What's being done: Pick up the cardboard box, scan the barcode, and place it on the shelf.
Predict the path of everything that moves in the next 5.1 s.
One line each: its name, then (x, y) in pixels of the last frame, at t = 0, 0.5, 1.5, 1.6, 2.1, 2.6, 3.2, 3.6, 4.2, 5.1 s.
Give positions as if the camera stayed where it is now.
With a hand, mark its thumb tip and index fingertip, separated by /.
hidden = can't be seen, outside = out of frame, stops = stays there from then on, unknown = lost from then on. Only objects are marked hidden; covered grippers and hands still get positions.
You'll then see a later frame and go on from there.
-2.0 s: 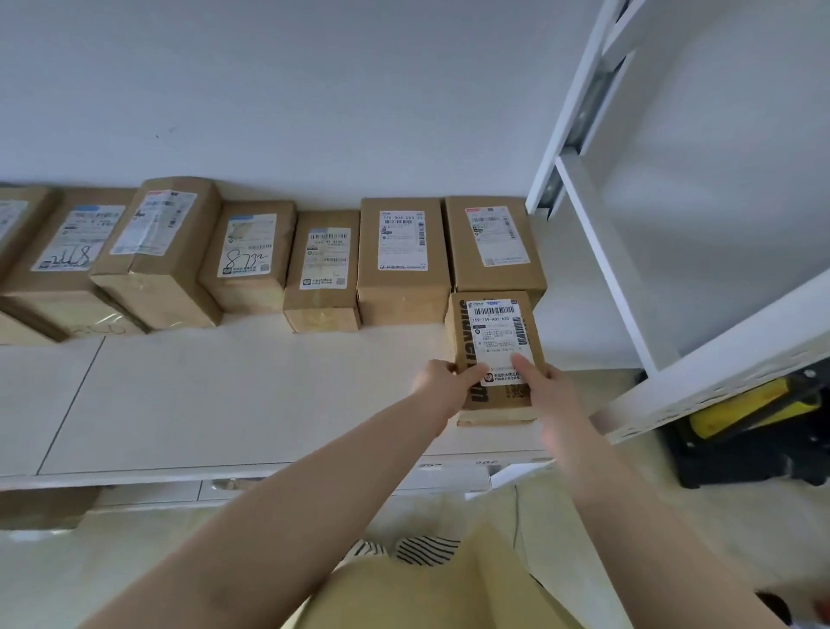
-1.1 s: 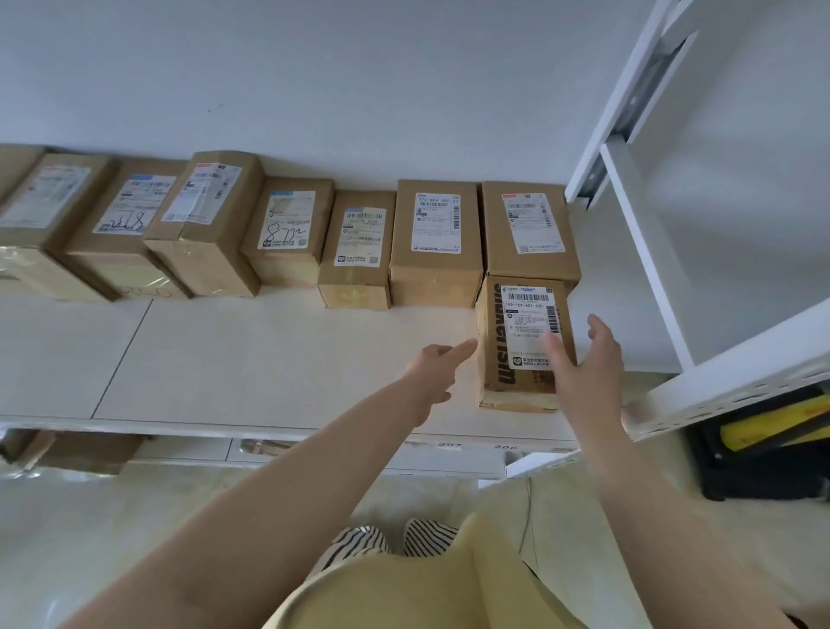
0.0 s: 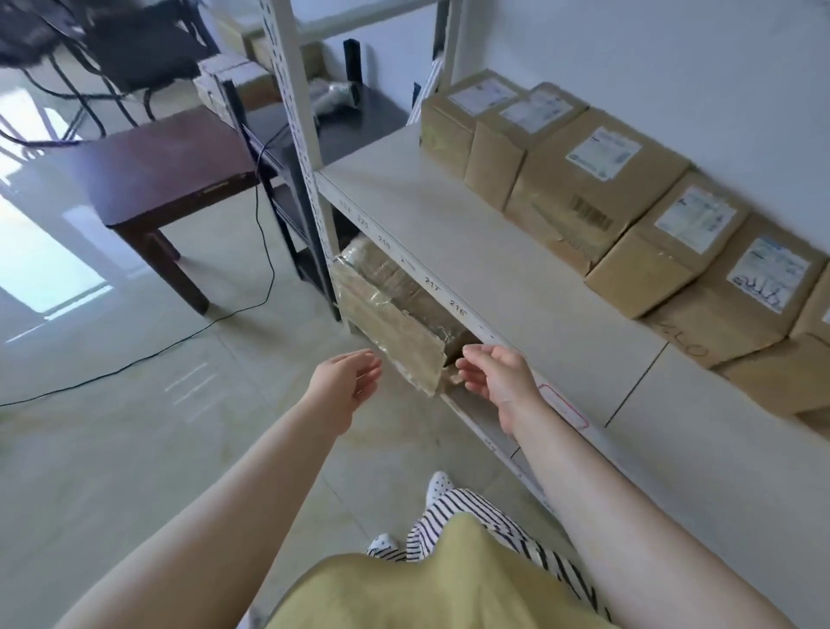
wide cardboard box labeled 486 F11: hidden (304, 93) (304, 93) (304, 93) (304, 93) (304, 93) (307, 87) (309, 84) (301, 59) outside
left hand: (370, 358)/(373, 356) (291, 252)/(292, 250) (141, 79)/(133, 82) (156, 61)/(151, 66) (235, 60)/(232, 75) (287, 100)/(287, 124) (300, 104)/(296, 110) (300, 100)/(297, 112) (287, 73)/(284, 82) outside/(228, 23)
right hand: (464, 353)/(464, 354) (330, 231)/(330, 235) (191, 53)/(191, 61) (208, 39)/(207, 47) (267, 60)/(280, 81) (303, 102)/(311, 126) (303, 99)/(307, 113) (303, 95)/(312, 116) (286, 69)/(305, 95) (233, 11)/(254, 28)

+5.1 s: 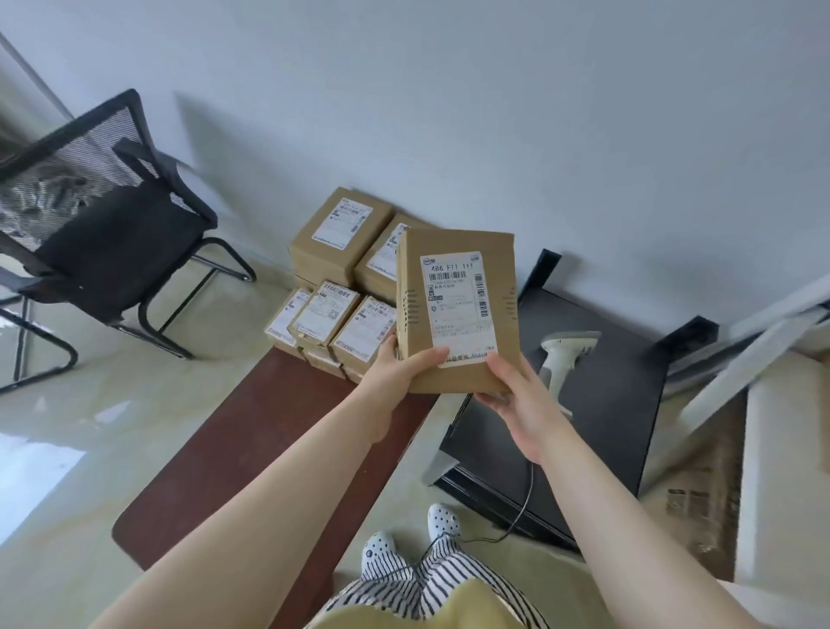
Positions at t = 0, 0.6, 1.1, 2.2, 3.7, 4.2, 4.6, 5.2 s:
wide cardboard box labeled 486 F11: (458, 309) (432, 327) (411, 322) (399, 308) (442, 309) (417, 346) (474, 600) outside
gray corded barcode scanner: (563, 359) (564, 360) (536, 326) (473, 311) (557, 373) stops
left hand: (456, 351)/(424, 331) (441, 364)/(393, 347) (408, 361)/(376, 336) (412, 341)/(369, 325) (455, 348)/(415, 331) (428, 424)/(393, 375) outside outside
right hand: (487, 354)/(482, 336) (532, 379)/(582, 375) (542, 339)/(529, 337) (479, 299)/(441, 309) (549, 371)/(566, 383) (537, 374)/(531, 377) outside/(516, 621) outside

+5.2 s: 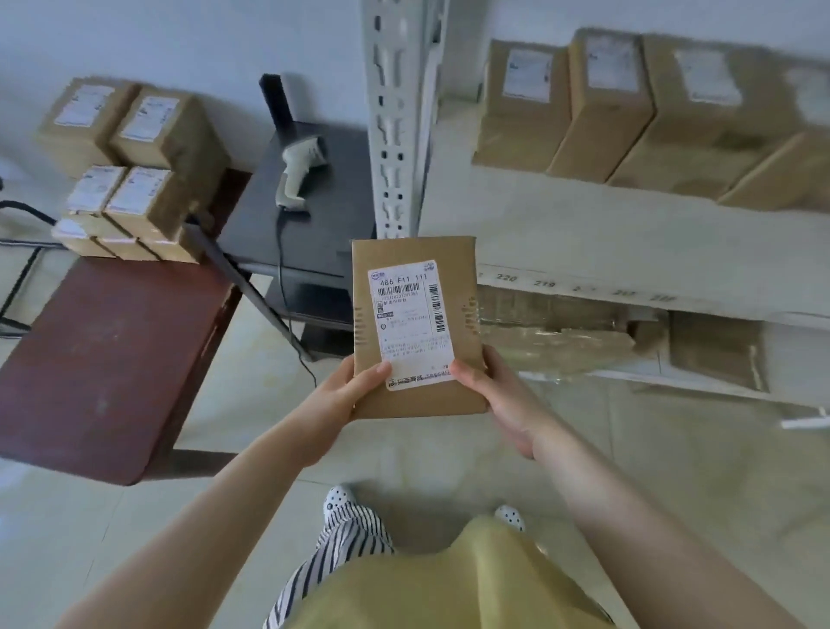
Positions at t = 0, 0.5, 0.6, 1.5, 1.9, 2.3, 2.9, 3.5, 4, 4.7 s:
wide cardboard box labeled 486 F11: (416, 326) (753, 325) (782, 320) outside outside outside outside outside outside outside
left hand: (396, 371)/(395, 353) (744, 368)/(703, 356) (743, 355)/(727, 352) outside outside outside outside outside outside outside
right hand: (446, 371)/(455, 344) (793, 379)/(748, 353) outside/(776, 351) outside outside outside outside outside outside outside

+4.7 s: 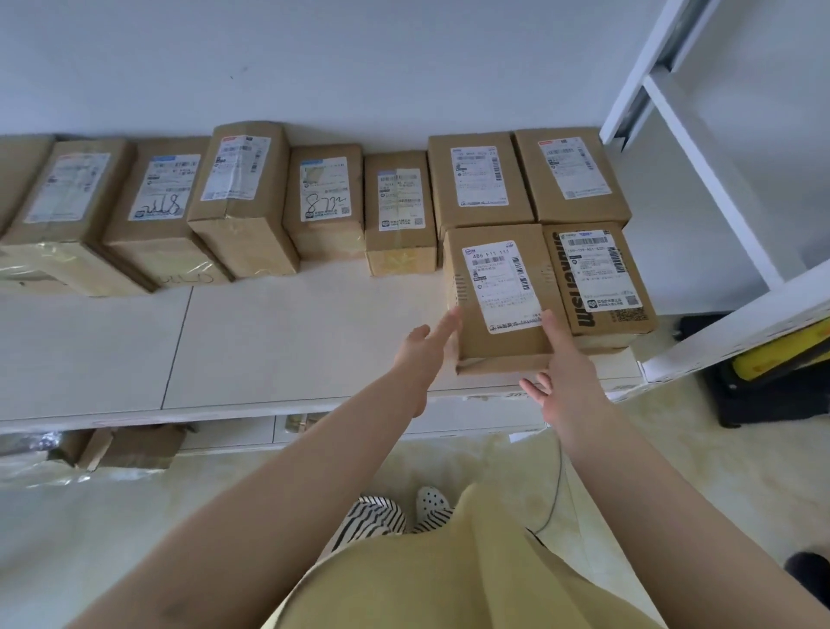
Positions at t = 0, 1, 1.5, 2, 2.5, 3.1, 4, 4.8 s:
left hand: (455, 305)/(431, 329) outside outside outside outside outside outside outside
right hand: (540, 305)/(543, 339) outside outside outside outside outside outside outside

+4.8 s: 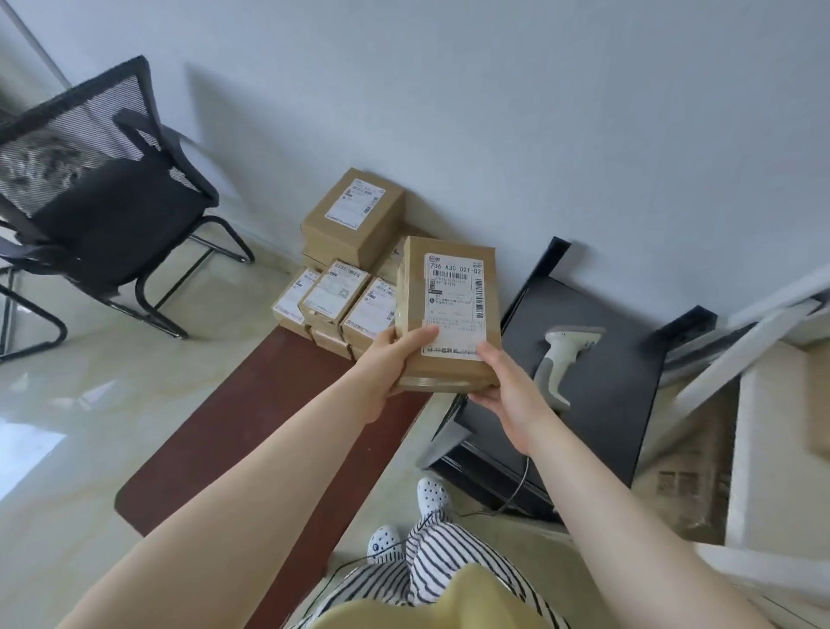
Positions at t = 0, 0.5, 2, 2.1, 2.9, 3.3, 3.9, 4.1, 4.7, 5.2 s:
cardboard box labeled 736 A30: (449, 313) (422, 321) (381, 315) (381, 315) (409, 309) (417, 306) (493, 308) (496, 311) (523, 403) outside
gray corded barcode scanner: (564, 359) (564, 355) (482, 342) (484, 338) (466, 327) (537, 336) (559, 355) (561, 358) (567, 364) (567, 364)
left hand: (445, 328)/(424, 329) (419, 333)/(393, 331) (368, 336)/(356, 316) (369, 337)/(357, 317) (414, 330)/(384, 314) (416, 320)/(383, 313) (497, 327)/(466, 319) (500, 335)/(472, 325) (517, 463)/(479, 411) outside
right hand: (477, 343)/(463, 341) (544, 361)/(592, 363) (496, 357)/(478, 352) (496, 356)/(477, 350) (469, 314)/(440, 327) (526, 328)/(531, 338) (552, 354)/(571, 362) (554, 355)/(570, 366) (564, 471)/(536, 436) outside

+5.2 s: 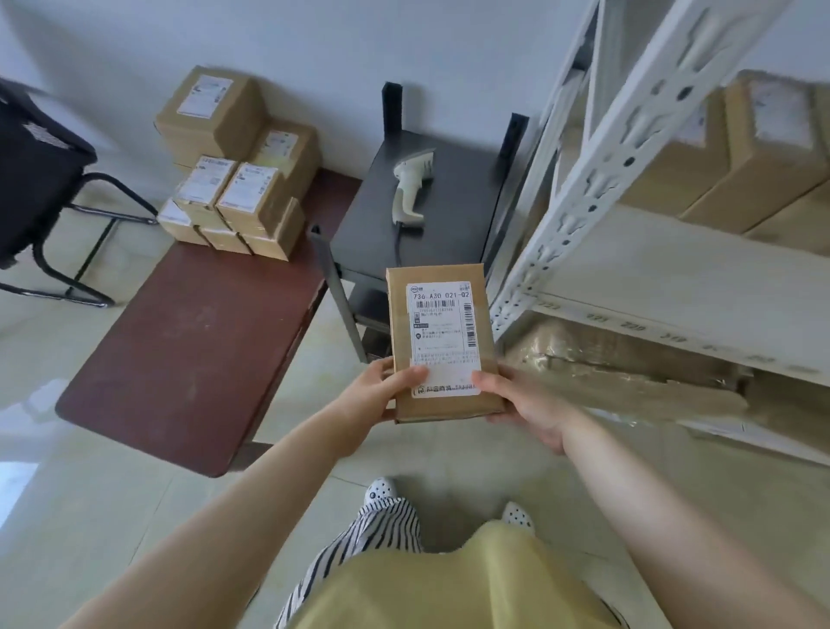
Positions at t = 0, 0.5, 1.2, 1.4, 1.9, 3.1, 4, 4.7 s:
cardboard box labeled 736 A30: (442, 341) (750, 404) outside outside outside outside outside hidden
left hand: (430, 373)/(422, 360) (771, 452)/(683, 407) outside outside outside outside outside outside
right hand: (466, 377)/(462, 370) (806, 467)/(741, 429) outside outside outside outside outside outside

